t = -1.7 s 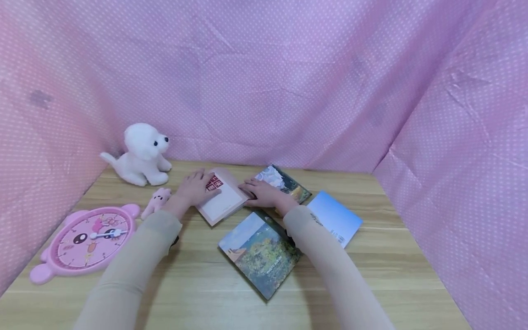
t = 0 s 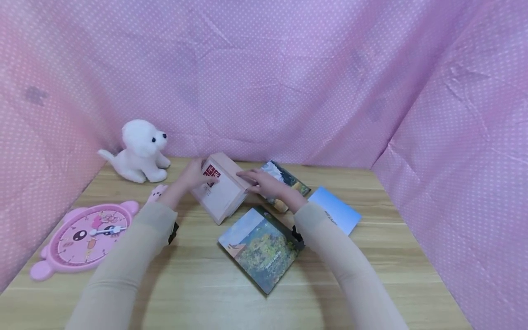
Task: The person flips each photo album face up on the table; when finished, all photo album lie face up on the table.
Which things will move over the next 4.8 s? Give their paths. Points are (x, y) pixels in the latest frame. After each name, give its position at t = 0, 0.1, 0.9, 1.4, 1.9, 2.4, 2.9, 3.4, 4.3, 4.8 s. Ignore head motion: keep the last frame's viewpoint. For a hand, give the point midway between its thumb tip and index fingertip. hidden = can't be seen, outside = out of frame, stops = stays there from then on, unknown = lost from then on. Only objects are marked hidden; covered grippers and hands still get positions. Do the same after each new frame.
pale pink photo album with red characters: (220, 188) (221, 186) (230, 177) (227, 174) (224, 175) (221, 177) (219, 181) (219, 186) (220, 193) (220, 196)
left hand: (210, 168) (210, 168) (209, 159) (206, 156) (200, 157) (200, 158) (198, 162) (193, 170) (195, 179) (194, 186)
right hand: (237, 183) (237, 182) (239, 175) (234, 178) (230, 177) (230, 184) (231, 192) (232, 196) (235, 201) (236, 201)

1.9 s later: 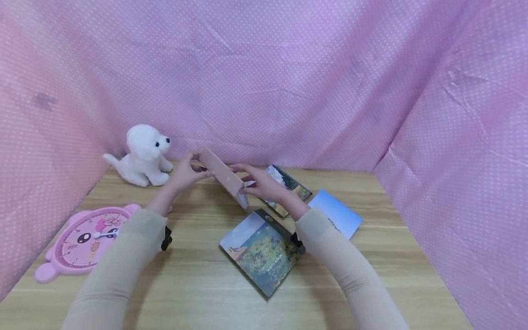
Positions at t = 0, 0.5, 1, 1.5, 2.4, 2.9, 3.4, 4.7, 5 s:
pale pink photo album with red characters: (225, 177) (223, 179) (220, 183) (221, 188) (222, 195) (222, 198) stops
left hand: (202, 160) (202, 161) (200, 166) (195, 173) (197, 182) (197, 189) (193, 195) (236, 174) (248, 176)
right hand: (231, 180) (232, 187) (233, 195) (233, 198) (237, 203) (238, 204) (237, 207) (281, 183) (292, 184)

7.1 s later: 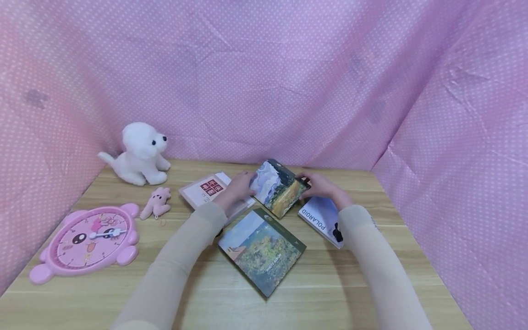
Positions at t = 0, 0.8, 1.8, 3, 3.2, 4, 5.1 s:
photo album with wheat field and clouds painting: (278, 188) (278, 187) (275, 184) (277, 175) (275, 175) (272, 178) (270, 182)
left hand: (254, 182) (254, 175) (256, 161) (253, 159) (252, 159) (250, 161) (244, 170)
right hand: (297, 188) (296, 183) (292, 181) (292, 179) (290, 180) (286, 184) (280, 193)

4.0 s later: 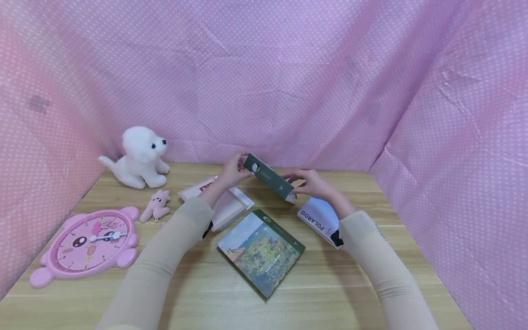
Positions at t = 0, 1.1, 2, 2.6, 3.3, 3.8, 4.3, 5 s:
left hand: (248, 163) (243, 172) (240, 183) (241, 187) (241, 190) (248, 206) (252, 222) (252, 225)
right hand: (284, 185) (279, 194) (276, 202) (275, 206) (284, 207) (286, 224) (289, 247) (288, 249)

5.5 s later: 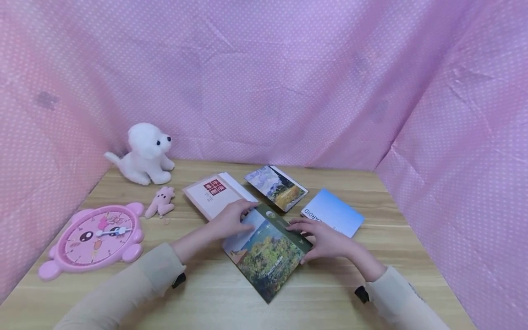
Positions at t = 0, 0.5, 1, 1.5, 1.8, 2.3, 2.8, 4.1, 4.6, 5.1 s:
green photo album with coastal garden painting: (266, 252) (269, 249) (273, 245) (284, 233) (286, 227) (283, 227) (280, 226) (271, 238) (269, 242) (268, 245)
left hand: (255, 217) (258, 216) (260, 211) (261, 205) (260, 198) (259, 200) (255, 201) (244, 217) (243, 223) (241, 232)
right hand: (291, 249) (292, 247) (293, 245) (296, 242) (297, 239) (294, 237) (291, 241) (278, 258) (279, 262) (278, 266)

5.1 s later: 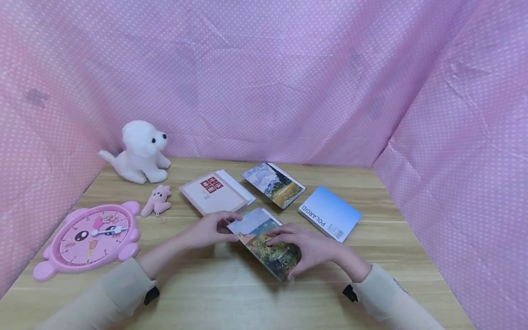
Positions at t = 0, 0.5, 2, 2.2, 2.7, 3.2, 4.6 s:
left hand: (239, 231) (236, 239) (274, 214) (287, 212) (304, 219) (302, 217) (300, 221)
right hand: (275, 264) (270, 270) (320, 225) (329, 222) (350, 216) (355, 219) (357, 213)

